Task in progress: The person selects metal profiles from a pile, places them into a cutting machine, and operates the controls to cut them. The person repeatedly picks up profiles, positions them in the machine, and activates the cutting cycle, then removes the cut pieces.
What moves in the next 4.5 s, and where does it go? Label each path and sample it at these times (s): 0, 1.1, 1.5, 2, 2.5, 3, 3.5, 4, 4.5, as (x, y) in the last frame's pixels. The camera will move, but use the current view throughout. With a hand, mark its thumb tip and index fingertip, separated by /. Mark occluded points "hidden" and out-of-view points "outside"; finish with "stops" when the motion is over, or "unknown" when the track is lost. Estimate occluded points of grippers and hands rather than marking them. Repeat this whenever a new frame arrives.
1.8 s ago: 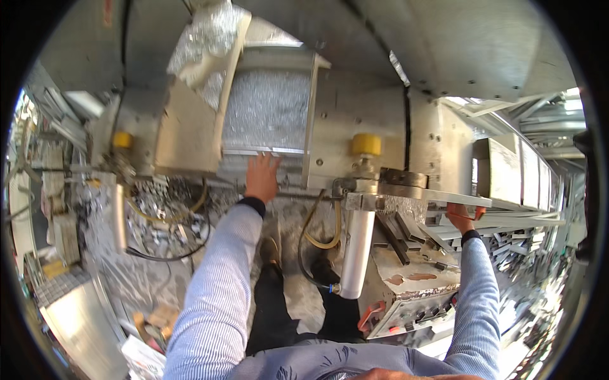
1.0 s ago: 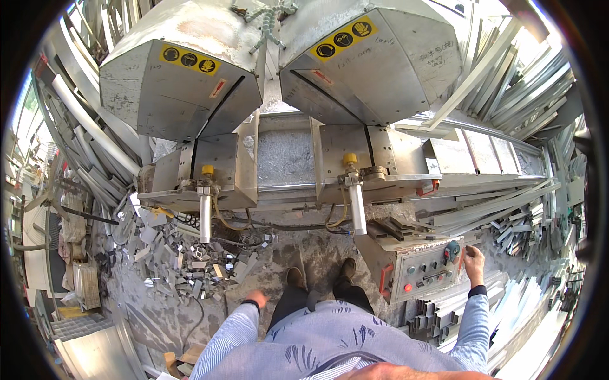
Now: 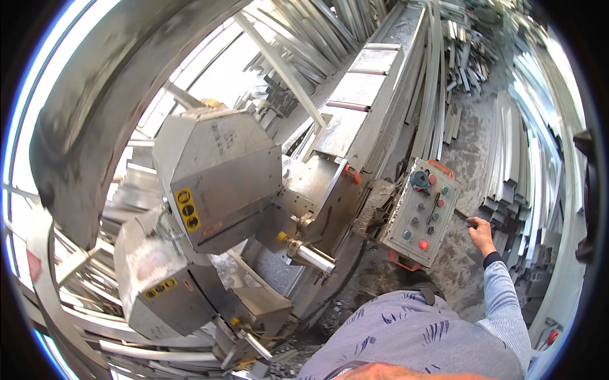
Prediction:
left hand: (349, 327)/(343, 326) (382, 311)/(377, 315) (407, 297)/(402, 295) (366, 202)/(362, 201) (324, 166)/(318, 177) (328, 161)/(329, 174) (329, 163)/(331, 177) (330, 162)/(334, 173) (330, 159)/(332, 171)
right hand: (472, 228)/(469, 220) (429, 219)/(422, 215) (472, 219)/(466, 215) (434, 139)/(426, 135) (375, 171)/(374, 173) (365, 171)/(365, 172) (365, 172)/(366, 174) (346, 165)/(348, 168) (382, 169)/(385, 169)

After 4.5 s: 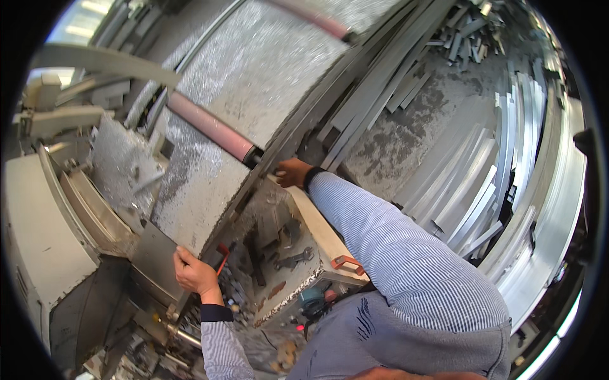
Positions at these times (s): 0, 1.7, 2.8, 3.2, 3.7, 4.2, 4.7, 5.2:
left hand: (179, 246)/(185, 251) (323, 240)/(309, 228) (373, 271)/(374, 250) (373, 281)/(378, 254) (379, 276)/(385, 251) (420, 261)/(421, 252) (460, 239)/(452, 241) (462, 240)/(457, 236)
right hand: (274, 173)/(279, 173) (419, 297)/(418, 296) (436, 284)/(431, 283) (445, 241)/(438, 244) (449, 241)/(446, 242) (453, 246)/(448, 247) (450, 254)/(445, 255) (448, 248)/(442, 245)

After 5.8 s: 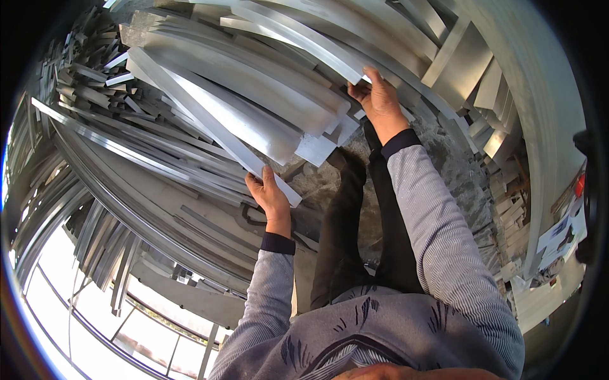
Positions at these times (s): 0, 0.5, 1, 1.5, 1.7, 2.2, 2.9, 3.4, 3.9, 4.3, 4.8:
long aluminium rectangular tube: (211, 123) (208, 115) (206, 110) (201, 100) (202, 103) (202, 114) stops
mitre-cut aluminium tube: (304, 36) (268, 74) (243, 79) (259, 70) (254, 71) (228, 100) (231, 106) stops
left hand: (266, 167)/(261, 167) (257, 149)/(253, 147) (250, 139)/(254, 142) (255, 140)/(258, 142) (254, 141)/(258, 141) (252, 142)/(252, 140) (249, 141)/(238, 145) (253, 141)/(247, 139) (252, 141)/(245, 142) (251, 143)/(248, 141) (253, 143)/(253, 142)
right hand: (364, 67)/(359, 71) (289, 129)/(300, 128) (302, 144)/(300, 137) (299, 134)/(307, 128) (304, 130)/(310, 131) (303, 159)/(305, 157) (349, 115)/(346, 117) (355, 122)/(353, 116) (355, 122)/(354, 118) (355, 119)/(356, 119) (362, 117)/(363, 117)

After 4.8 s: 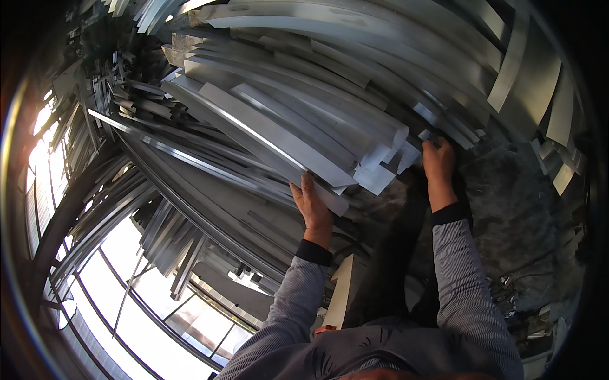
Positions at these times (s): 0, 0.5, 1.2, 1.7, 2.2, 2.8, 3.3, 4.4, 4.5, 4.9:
left hand: (303, 176)/(305, 171) (303, 176)/(305, 168) (304, 179)/(304, 170) (304, 177)/(305, 170) (300, 176)/(299, 168) (296, 178)/(299, 166) (296, 185)/(292, 175) (301, 178)/(298, 172) stops
right hand: (425, 138)/(427, 136) (380, 100)/(382, 101) (384, 105)/(382, 102) (394, 110)/(392, 104) (412, 139)/(406, 137) (409, 148)/(400, 145) (401, 161)/(393, 158) (423, 123)/(419, 119) (420, 126)/(417, 121) (415, 134)/(410, 123)

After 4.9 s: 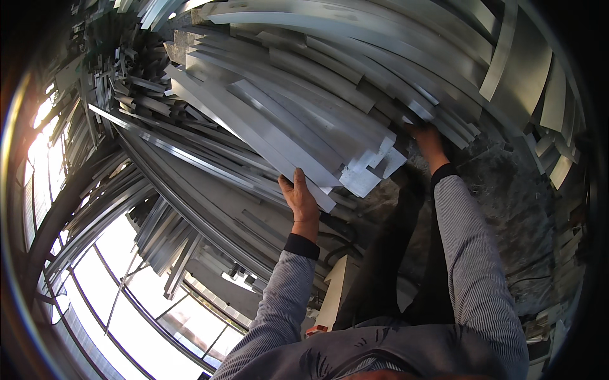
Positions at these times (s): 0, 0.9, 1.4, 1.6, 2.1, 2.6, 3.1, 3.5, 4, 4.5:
long aluminium rectangular tube: (249, 136) (256, 131) (251, 126) (253, 126) (262, 129) (270, 135) (272, 139) (286, 151) (271, 136) (270, 138)
left hand: (296, 170)/(294, 165) (303, 169)/(299, 168) (313, 165)/(304, 169) stops
right hand: (409, 132)/(405, 122) (425, 130)/(423, 127) (392, 56)/(376, 25) (379, 38)/(361, 5) (364, 40)/(341, 32) (386, 49)/(375, 45) (392, 35)/(369, 35) (389, 38)/(347, 28) (383, 2)/outside outside

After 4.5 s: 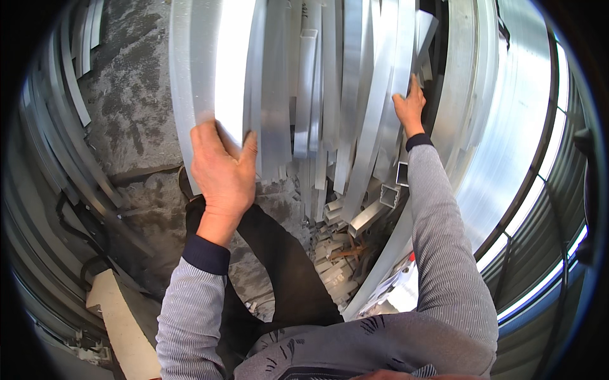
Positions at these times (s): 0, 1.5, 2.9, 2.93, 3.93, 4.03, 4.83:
long aluminium rectangular tube: (235, 62) (228, 81) (229, 52) (228, 55) (229, 45) (228, 41) (225, 31)
narrow aluminium square tube: (404, 52) (373, 88) (396, 80) (396, 84) (386, 116) stops
silver aluminium profile: (305, 93) (305, 93) (305, 93) (305, 93) (305, 93) (305, 93) (304, 76)
left hand: (253, 136)/(220, 122) (251, 131)/(219, 126) (248, 131)/(214, 121) (248, 130)/(213, 121) (228, 122)/(201, 113) stops
right hand: (397, 94)/(414, 75) (402, 145)/(388, 142) (388, 153)/(399, 136) (385, 154)/(395, 138) (315, 186)/(321, 183) (312, 181)/(321, 178) (291, 149)/(297, 143)

